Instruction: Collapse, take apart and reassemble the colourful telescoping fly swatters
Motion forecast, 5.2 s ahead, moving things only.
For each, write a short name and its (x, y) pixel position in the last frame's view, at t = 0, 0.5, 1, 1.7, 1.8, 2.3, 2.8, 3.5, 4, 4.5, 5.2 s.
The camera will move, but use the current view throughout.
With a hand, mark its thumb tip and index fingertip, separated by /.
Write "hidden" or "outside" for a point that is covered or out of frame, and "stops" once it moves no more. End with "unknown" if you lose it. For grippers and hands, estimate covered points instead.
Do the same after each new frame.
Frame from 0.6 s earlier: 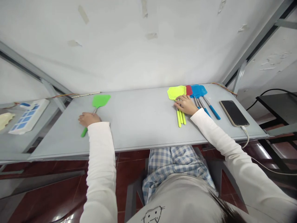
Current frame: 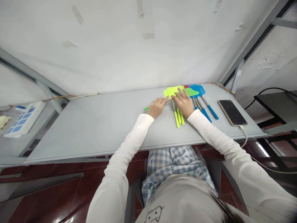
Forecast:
green fly swatter: (170, 99) (171, 93) (175, 99) (160, 97) (159, 95) (153, 97) (150, 100) (154, 99) (160, 100) (166, 99) (173, 101)
left hand: (166, 102)/(167, 98) (148, 100)/(148, 99) (153, 103)/(148, 105) (121, 100)/(120, 106) (118, 100)/(118, 107) (112, 101)/(114, 107) (132, 100)/(133, 105) (143, 98)/(143, 104) (155, 98)/(154, 104) (160, 98)/(157, 103) (152, 98)/(150, 105)
right hand: (173, 100)/(169, 97) (194, 87)/(192, 88) (173, 100)/(175, 101) (190, 93)/(188, 91) (194, 91)/(193, 91) (198, 89)/(198, 90) (181, 96)/(179, 99) (179, 95)/(178, 99) (168, 100)/(162, 99) (173, 97)/(170, 98) (168, 102)/(166, 100)

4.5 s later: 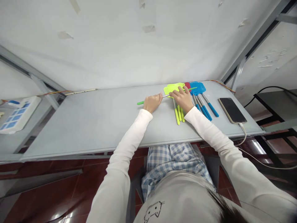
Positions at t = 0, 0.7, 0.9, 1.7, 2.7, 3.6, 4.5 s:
green fly swatter: (167, 95) (174, 98) (176, 96) (161, 91) (152, 94) (158, 98) (141, 80)
left hand: (160, 95)/(157, 101) (153, 95)/(151, 102) (151, 95)/(148, 102) (118, 95)/(118, 102) (138, 93)/(139, 98) (145, 98)/(146, 103) (147, 86)/(147, 88)
right hand: (173, 94)/(171, 95) (169, 99)/(167, 97) (171, 97)/(171, 97) (205, 83)/(203, 83) (185, 91)/(179, 91) (189, 91)/(184, 93) (191, 87)/(193, 78)

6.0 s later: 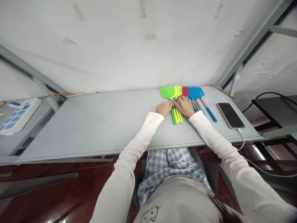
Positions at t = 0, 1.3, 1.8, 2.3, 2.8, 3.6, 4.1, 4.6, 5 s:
green fly swatter: (170, 105) (167, 105) (167, 105) (163, 105) (146, 108) (128, 107) (97, 113) (91, 112) (91, 112)
yellow fly swatter: (174, 105) (174, 105) (174, 105) (169, 105) (152, 106) (133, 106) (102, 110) (96, 109) (96, 109)
yellow fly swatter: (176, 105) (176, 105) (176, 105) (171, 104) (155, 105) (135, 106) (105, 108) (99, 109) (99, 109)
yellow fly swatter: (179, 104) (179, 104) (179, 104) (174, 104) (158, 105) (138, 106) (108, 108) (103, 108) (103, 108)
red fly swatter: (187, 103) (187, 103) (187, 103) (177, 105) (162, 107) (141, 107) (112, 109) (106, 108) (106, 108)
blue fly swatter: hidden (189, 104) (189, 104) (179, 105) (164, 107) (143, 108) (115, 109) (108, 109) (108, 109)
blue fly swatter: hidden (193, 104) (193, 104) (181, 105) (165, 107) (145, 108) (117, 109) (111, 109) (111, 109)
blue fly swatter: hidden (196, 104) (196, 104) (183, 107) (167, 108) (147, 109) (119, 110) (113, 110) (113, 110)
blue swatter mesh head: (198, 92) (198, 92) (198, 92) (184, 92) (170, 94) (152, 94) (126, 95) (123, 94) (138, 96)
telescoping metal rod: (204, 103) hidden (203, 103) (186, 105) (170, 106) (150, 107) (122, 107) (117, 107) (134, 107)
blue handle grip: (212, 115) hidden hidden (191, 118) (173, 119) (151, 120) (120, 121) (114, 121) (131, 115)
blue swatter mesh head: hidden hidden hidden (182, 92) (168, 94) (150, 94) (123, 95) stops
metal swatter rod with blue grip: hidden hidden hidden (187, 114) (170, 115) (149, 116) (118, 116) (114, 115) (114, 115)
left hand: (171, 102)/(168, 107) (157, 102)/(157, 104) (169, 105)/(170, 99) (168, 109)/(172, 106) (170, 109)/(168, 102) (153, 114)/(154, 106) (123, 114)/(126, 107) (119, 113)/(117, 108) (133, 112)/(131, 108)
right hand: (175, 102)/(176, 100) (196, 99)/(199, 98) (200, 100)/(202, 100) (184, 102)/(183, 101) (176, 103)/(175, 100) (184, 102)/(180, 101) (183, 103)/(180, 102) (182, 103)/(178, 103) (181, 104)/(177, 105)

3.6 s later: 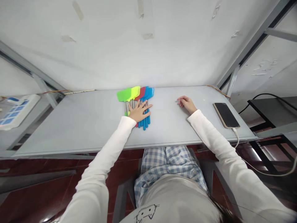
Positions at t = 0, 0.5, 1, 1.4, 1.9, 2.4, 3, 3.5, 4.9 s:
green fly swatter: (126, 105) (95, 110) (89, 109) stops
yellow fly swatter: (130, 104) (100, 107) (95, 107) stops
yellow fly swatter: (133, 103) (103, 106) (98, 106) stops
yellow fly swatter: (136, 103) (107, 105) (101, 105) stops
red fly swatter: (139, 105) (110, 106) (104, 105) stops
blue fly swatter: (141, 106) (113, 107) (107, 106) stops
blue fly swatter: (143, 106) (115, 107) (109, 106) stops
blue fly swatter: (145, 107) (117, 108) (111, 107) stops
blue swatter mesh head: (150, 92) (125, 93) (121, 92) (137, 94) (178, 104) (180, 103) (178, 103) (177, 100) (178, 99)
telescoping metal rod: (148, 105) (120, 105) (116, 105) (132, 105) (162, 105) (162, 108) (160, 108) (158, 106) (158, 106)
blue handle grip: (148, 118) (118, 118) (112, 118) (129, 113) (147, 106) (145, 110) (144, 111) (142, 109) (140, 110)
blue swatter mesh head: (148, 92) (122, 93) stops
metal swatter rod with blue grip: (147, 114) (117, 114) (112, 113) stops
left hand: (151, 112)/(152, 105) (122, 112)/(125, 105) (117, 111)/(115, 106) (131, 110)/(129, 107) (163, 107)/(162, 105) (166, 108)/(167, 104) (168, 107)/(168, 105) (167, 105)/(168, 105) (167, 105)/(166, 104)
right hand: (181, 101)/(178, 100) (181, 102)/(178, 101) (180, 102)/(176, 102) (179, 103)/(175, 104) (176, 103)/(174, 100) (171, 107)/(168, 104) (169, 108)/(169, 105) (168, 106)/(169, 103) (169, 105)/(169, 101)

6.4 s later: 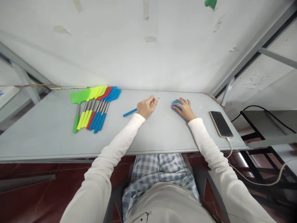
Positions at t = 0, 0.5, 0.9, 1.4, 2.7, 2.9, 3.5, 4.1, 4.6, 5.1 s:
blue swatter mesh head: (179, 105) (185, 99) (190, 97) stops
telescoping metal rod: (148, 104) (149, 109) (150, 110) (146, 97) (148, 104) (148, 104) (140, 107) (138, 107) (126, 107) (125, 108)
blue handle grip: (130, 113) (130, 112) (133, 112) (157, 108) (161, 113) (161, 113) (180, 105) (193, 109) hidden hidden
left hand: (157, 100)/(154, 104) (160, 108)/(156, 107) (158, 108)/(160, 105) (138, 80)/(143, 89) (148, 95)/(144, 103) (149, 94)/(145, 102) (139, 91)/(134, 98) (143, 104)/(143, 99) (132, 102)/(133, 99) (110, 104)/(104, 98)
right hand: (174, 107)/(172, 105) (183, 105)/(179, 104) (190, 103)/(190, 100) (189, 103)/(187, 100) (159, 114)/(160, 114) (159, 113)/(160, 114) (178, 105)/(178, 104) (191, 109)/(190, 107) (190, 108)/(190, 107) (188, 107)/(189, 105)

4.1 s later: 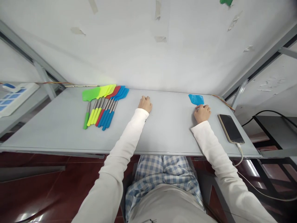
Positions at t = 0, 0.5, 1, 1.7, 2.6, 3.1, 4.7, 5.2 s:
telescoping metal rod: (144, 107) (133, 107) stops
blue swatter mesh head: (123, 93) (123, 93) (123, 93) (131, 93) (184, 96) (185, 99) (174, 92) hidden
metal swatter rod with blue grip: (113, 112) (113, 112) (113, 112) (119, 115) (157, 112) (158, 113) (172, 121) (166, 125)
left hand: (150, 104)/(150, 99) (139, 101)/(139, 98) (117, 102)/(113, 97) (126, 102)/(121, 99) (172, 106)/(172, 101) (173, 108)/(174, 107) (178, 99)/(176, 106) (168, 100)/(163, 108)
right hand: (198, 111)/(197, 109) (197, 110)/(197, 109) (195, 109)/(196, 107) (193, 109)/(194, 107) (180, 103)/(175, 104) (186, 99)/(180, 108) unknown

